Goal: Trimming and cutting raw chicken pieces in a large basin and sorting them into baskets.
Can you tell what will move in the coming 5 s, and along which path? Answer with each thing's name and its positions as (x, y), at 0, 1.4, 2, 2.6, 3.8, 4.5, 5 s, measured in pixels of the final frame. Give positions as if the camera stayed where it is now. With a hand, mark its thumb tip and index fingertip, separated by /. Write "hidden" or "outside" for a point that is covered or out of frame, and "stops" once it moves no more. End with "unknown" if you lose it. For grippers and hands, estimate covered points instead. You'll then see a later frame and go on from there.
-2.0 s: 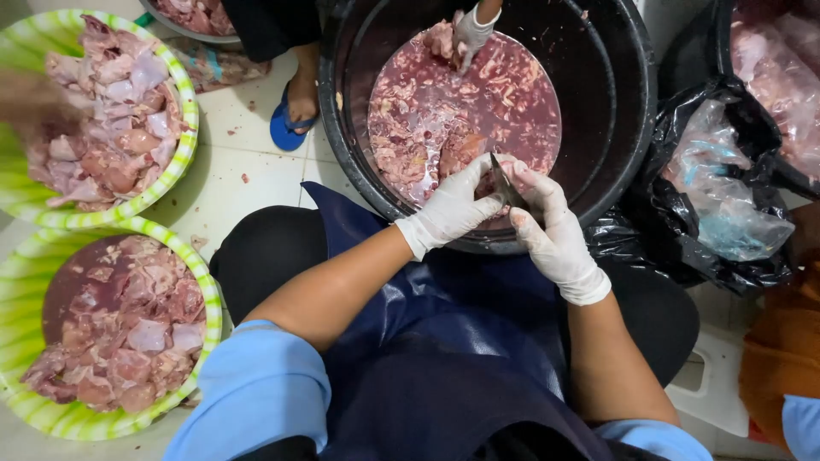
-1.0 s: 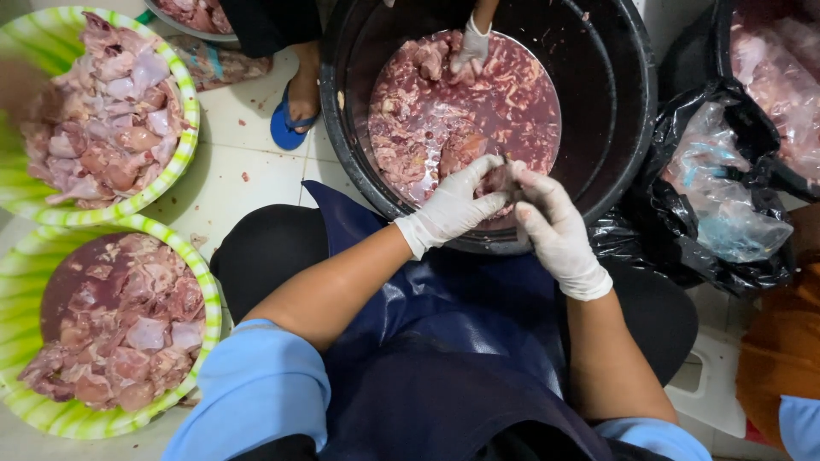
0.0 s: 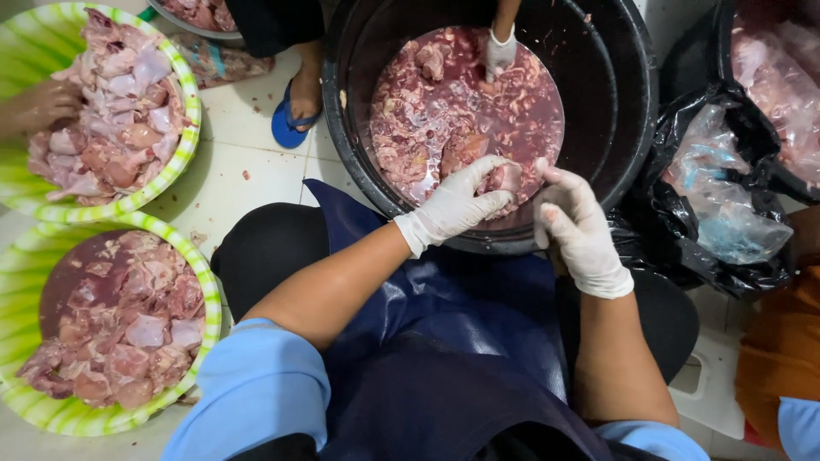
knife with wooden handle: (547, 211) (540, 213) (518, 201) (538, 221) (520, 211) (492, 187) (517, 193)
small raw chicken piece: (504, 181) (505, 185) (504, 189) (500, 179) (492, 177) (485, 176) (319, 106)
left hand: (503, 192)/(509, 161) (516, 201)/(519, 166) (514, 205)/(516, 176) (503, 194)/(512, 164) (505, 191)/(498, 160) (500, 190)/(497, 157) (346, 116)/(324, 100)
right hand: (539, 207)/(544, 172) (532, 210)/(537, 167) (522, 215)/(524, 173) (532, 189)/(529, 160) (518, 185)/(518, 152) (502, 195)/(502, 164) (527, 173)/(514, 182)

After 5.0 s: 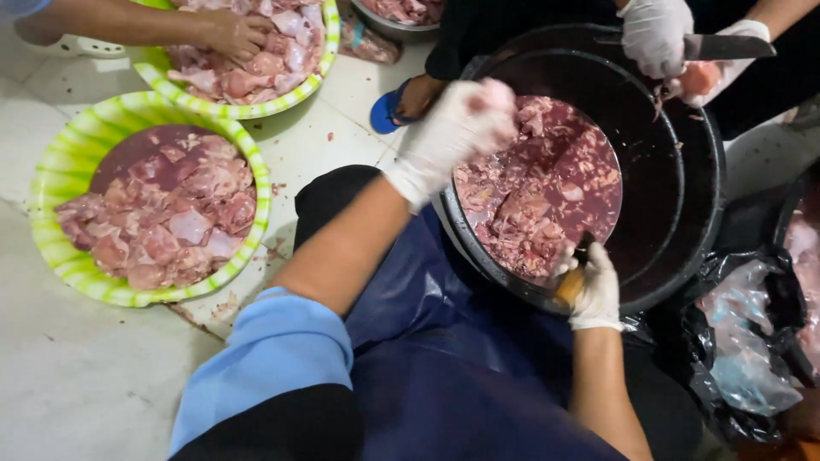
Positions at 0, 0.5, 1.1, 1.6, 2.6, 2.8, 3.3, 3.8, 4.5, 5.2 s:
knife with wooden handle: (580, 254) (582, 280) (749, 270) (799, 293) (798, 299) (815, 308) (757, 326) (647, 282) (668, 253) (624, 250)
raw chicken drumstick: hidden hidden hidden hidden hidden hidden (589, 211) (621, 245) (617, 231) (595, 205)
left hand: (509, 120)/(497, 100) (226, 184)/(191, 189) (510, 203)/(506, 200) (516, 220)/(540, 220) (556, 206)/(556, 198) (570, 208)/(553, 195) (579, 218)/(582, 213) (591, 247)/(609, 229) (596, 253)/(614, 213) (595, 232)/(588, 203)
right hand: (598, 241)/(581, 244) (595, 257)/(584, 256) (752, 274)/(720, 254) (808, 300)/(768, 275) (809, 306)/(771, 286) outside/(783, 289) (748, 326)/(749, 296) (665, 270)/(675, 239) (657, 226)/(648, 228) (606, 231)/(603, 234)

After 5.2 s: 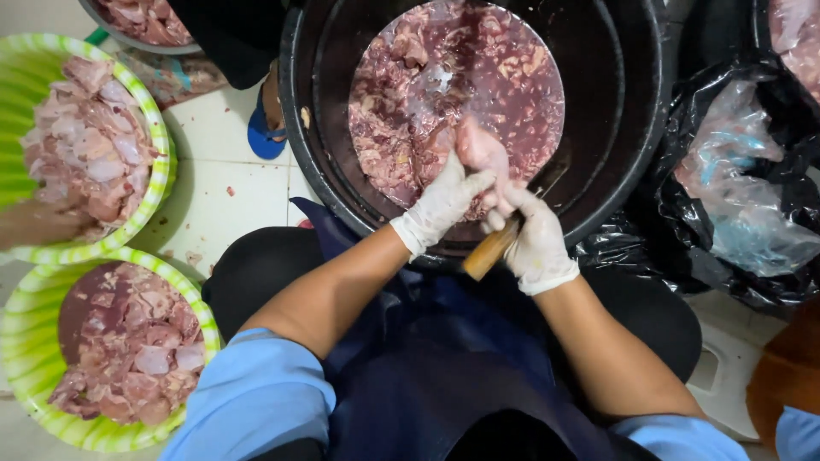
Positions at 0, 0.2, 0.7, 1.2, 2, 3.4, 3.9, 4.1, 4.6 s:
knife with wooden handle: (530, 199) (520, 203) (521, 209) (540, 242) (548, 227) (513, 187) (493, 203) (499, 202) (493, 210)
raw chicken drumstick: (483, 156) (482, 158) (498, 179) (496, 180) (484, 172) (487, 196) (467, 198) (476, 192) (471, 219)
left hand: (499, 185)/(484, 148) (505, 184)/(481, 129) (492, 207)/(500, 144) (485, 210)/(486, 155) (483, 191)/(480, 146) (468, 192)/(490, 183) (476, 182)/(471, 137) (466, 166)/(472, 156) (472, 208)/(481, 195)
right hand: (502, 187)/(501, 192) (483, 197)/(482, 215) (502, 215)/(528, 155) (529, 193)/(532, 146) (539, 182)/(534, 148) (503, 184)/(487, 180) (484, 194)/(470, 203) (491, 187)/(482, 198) (481, 198)/(474, 202)

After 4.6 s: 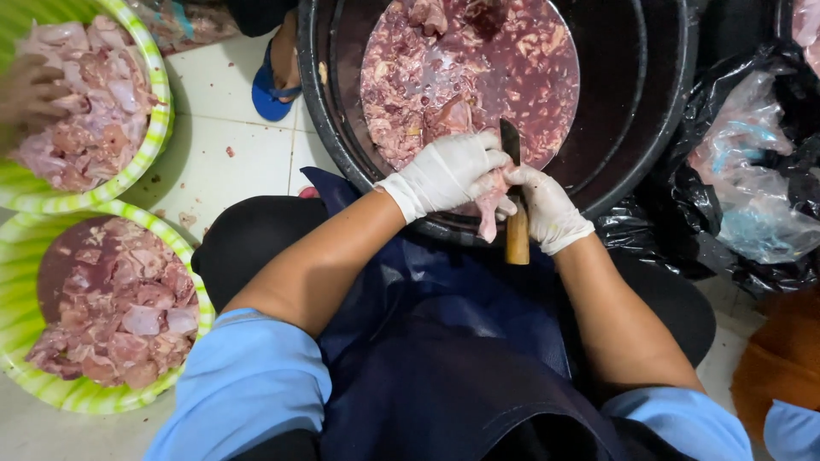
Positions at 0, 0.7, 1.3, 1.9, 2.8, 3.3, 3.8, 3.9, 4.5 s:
knife with wooden handle: (514, 182) (507, 189) (450, 207) (412, 221) (390, 232) (385, 223) (385, 223) (411, 234) (509, 188)
raw chicken drumstick: (492, 190) (416, 181) (395, 179) (396, 180) (400, 185) (402, 175) (394, 181) (397, 179) (469, 194)
left hand: (495, 177)/(504, 165) (418, 171)/(405, 176) (396, 196)/(390, 191) (394, 190)/(392, 193) (384, 203)/(390, 203) (388, 198)/(392, 198) (377, 201)/(382, 200) (384, 202)/(386, 203) (466, 191)/(463, 202)
right hand: (504, 168)/(495, 173) (489, 185)/(491, 181) (434, 236)/(450, 217) (415, 244)/(433, 230) (402, 267)/(402, 224) (385, 253)/(387, 210) (389, 253)/(395, 211) (416, 265)/(422, 235) (484, 219)/(495, 187)

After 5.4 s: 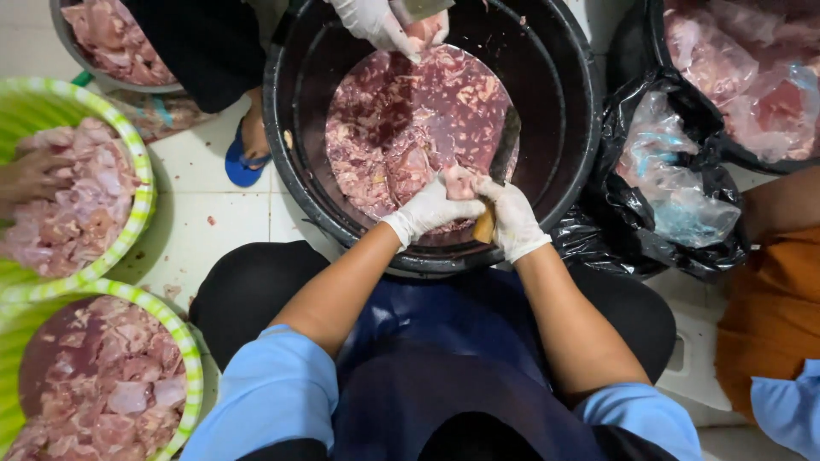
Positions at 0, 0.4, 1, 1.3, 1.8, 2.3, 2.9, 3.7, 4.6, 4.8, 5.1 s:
knife with wooden handle: (500, 169) (470, 171) (437, 179) (432, 175) hidden hidden (447, 175) (442, 236) (430, 191) (428, 182) (429, 182)
raw chicken drumstick: (460, 183) (440, 187) (422, 178) (424, 179) (441, 191) (446, 203) (436, 201) (414, 195) (443, 205) stops
left hand: (489, 211)/(486, 179) (451, 184)/(446, 174) (443, 185)/(428, 174) (439, 191)/(423, 178) (439, 202)/(432, 190) (436, 207)/(435, 205) (428, 212)/(432, 205) (424, 209)/(423, 187) (443, 227)/(435, 200) (437, 216)/(435, 199) (437, 226)/(435, 202)
right hand: (467, 176)/(472, 177) (474, 156)/(463, 193) (439, 180)/(430, 182) (439, 186)/(434, 188) (439, 191)/(434, 191) (435, 205)/(431, 196) (441, 195)/(438, 192) (443, 214)/(428, 233) (436, 197)/(431, 188) (437, 195)/(432, 185) (430, 193)/(434, 183)

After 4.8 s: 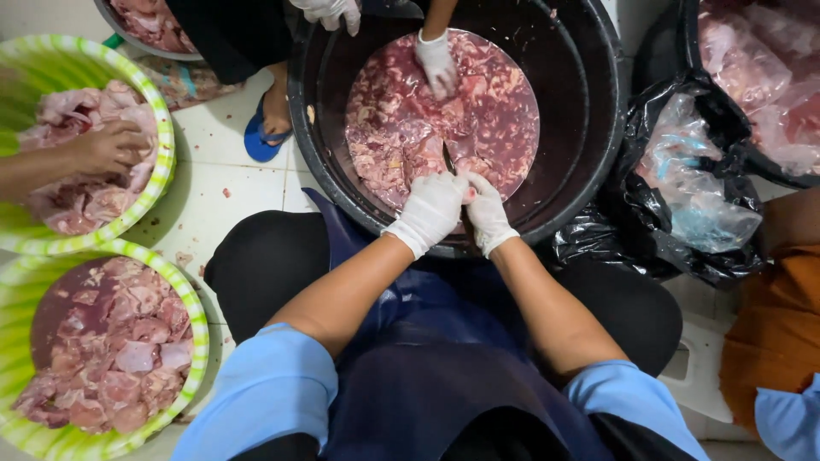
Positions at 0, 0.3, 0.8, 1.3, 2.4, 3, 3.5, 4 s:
knife with wooden handle: (452, 169) (453, 170) (500, 210) (484, 193) (533, 194) (498, 208) (531, 211) (687, 217)
raw chicken drumstick: (466, 193) (468, 195) (431, 169) (426, 193) (483, 198) (470, 182) (457, 176) (114, 272)
left hand: (459, 204)/(458, 187) (458, 215)/(458, 190) (443, 178)/(442, 172) (422, 157)/(440, 165) (460, 221)/(480, 180) (456, 213)/(459, 154) (442, 204)/(443, 151) (128, 280)/(111, 260)
right hand: (461, 183)/(456, 172) (454, 180)/(458, 171) (486, 174)/(486, 176) (482, 168)/(468, 182) (500, 200)/(511, 176) (494, 200)/(484, 177) (538, 159)/(524, 160) (714, 180)/(703, 191)

